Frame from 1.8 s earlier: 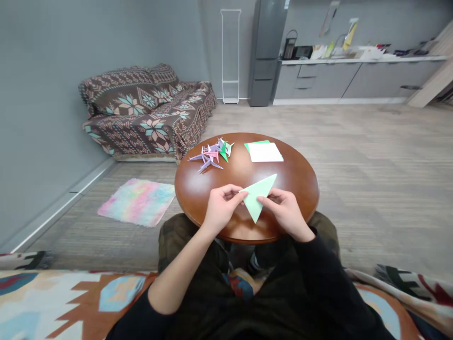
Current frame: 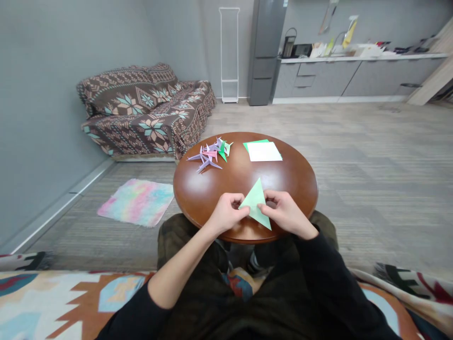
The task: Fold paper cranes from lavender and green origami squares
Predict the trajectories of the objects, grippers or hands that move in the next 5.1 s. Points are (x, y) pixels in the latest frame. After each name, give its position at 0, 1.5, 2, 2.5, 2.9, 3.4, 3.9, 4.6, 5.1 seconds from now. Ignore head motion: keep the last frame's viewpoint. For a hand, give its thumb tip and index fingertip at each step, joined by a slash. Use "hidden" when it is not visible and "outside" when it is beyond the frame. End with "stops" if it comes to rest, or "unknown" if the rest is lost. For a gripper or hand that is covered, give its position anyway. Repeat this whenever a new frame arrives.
light green origami paper: (256, 204) (253, 197) (249, 197) (244, 196) (244, 197) (251, 197) (251, 198) (241, 199) (243, 197)
left hand: (249, 209)/(242, 213) (247, 194)/(249, 192) (245, 198)/(250, 189) (239, 192)/(240, 189) (236, 188)/(239, 189) (243, 200)/(245, 192) (246, 199)/(249, 194) (233, 186)/(242, 181) (235, 185)/(242, 179)
right hand: (259, 207)/(257, 207) (255, 200)/(258, 200) (257, 198)/(259, 198) (264, 194)/(268, 191) (263, 195)/(268, 184) (266, 193)/(272, 184) (266, 194)/(271, 185) (266, 205)/(256, 207) (259, 209)/(248, 201)

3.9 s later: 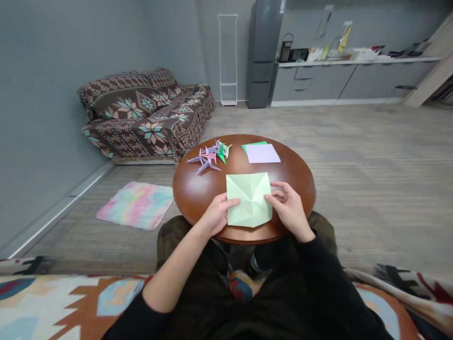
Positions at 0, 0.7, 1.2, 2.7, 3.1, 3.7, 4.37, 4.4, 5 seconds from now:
light green origami paper: (249, 199) (240, 200) (242, 198) (253, 204) (254, 203) (249, 202) (253, 221) stops
left hand: (244, 201)/(248, 195) (231, 188)/(240, 183) (234, 187)/(240, 181) (247, 190)/(252, 194) (254, 196)/(254, 193) (241, 188)/(247, 189) (261, 212)/(258, 219) (260, 213)/(257, 219) (257, 215)/(257, 217)
right hand: (264, 195)/(269, 187) (264, 205)/(254, 208) (258, 210)/(246, 202) (259, 202)/(263, 201) (260, 195)/(265, 197) (259, 209)/(245, 199) (258, 204)/(260, 206) (258, 204)/(261, 206) (272, 190)/(273, 199)

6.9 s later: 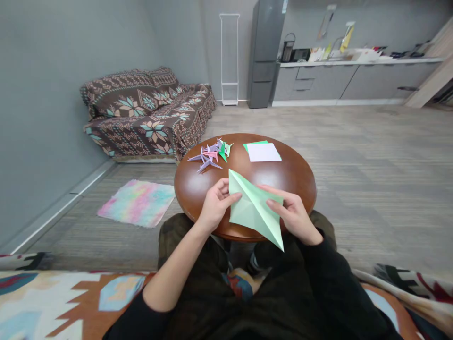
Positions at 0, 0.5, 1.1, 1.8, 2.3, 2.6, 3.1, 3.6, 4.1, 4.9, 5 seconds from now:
light green origami paper: (255, 207) (256, 211) (260, 201) (261, 210) (259, 212) (261, 214) (262, 214) (257, 209) (259, 212) (257, 205) (258, 206)
left hand: (243, 195)/(238, 185) (248, 199)/(243, 190) (252, 193)/(247, 196) (244, 185)/(235, 191) (255, 191)/(243, 197) (256, 190)/(243, 197) (250, 187)/(241, 196) (253, 189)/(249, 189) (241, 178)/(238, 179) (246, 190)/(238, 172) (253, 207)/(241, 167)
right hand: (266, 202)/(257, 190) (253, 206)/(252, 197) (252, 196)/(253, 180) (252, 198)/(255, 203) (255, 197)/(253, 201) (253, 193)/(252, 197) (258, 198)/(258, 202) (259, 198)/(259, 203) (260, 202)/(259, 207) (258, 197)/(253, 198) (260, 193)/(256, 195)

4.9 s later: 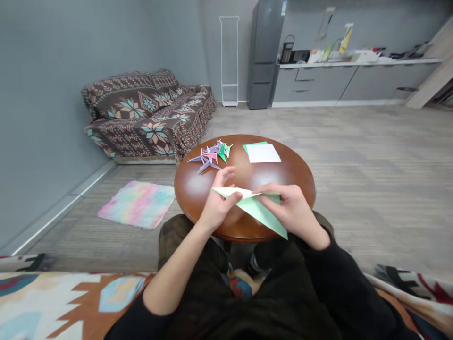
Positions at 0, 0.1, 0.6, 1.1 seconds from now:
light green origami paper: (256, 206) (256, 207) (257, 208) (264, 210)
left hand: (244, 191)/(237, 173) (252, 208)/(239, 168) (250, 198)/(248, 195) (253, 220)/(267, 200)
right hand: (256, 197)/(251, 198) (258, 194)/(254, 196) (270, 181)/(270, 192) (269, 187)/(271, 185)

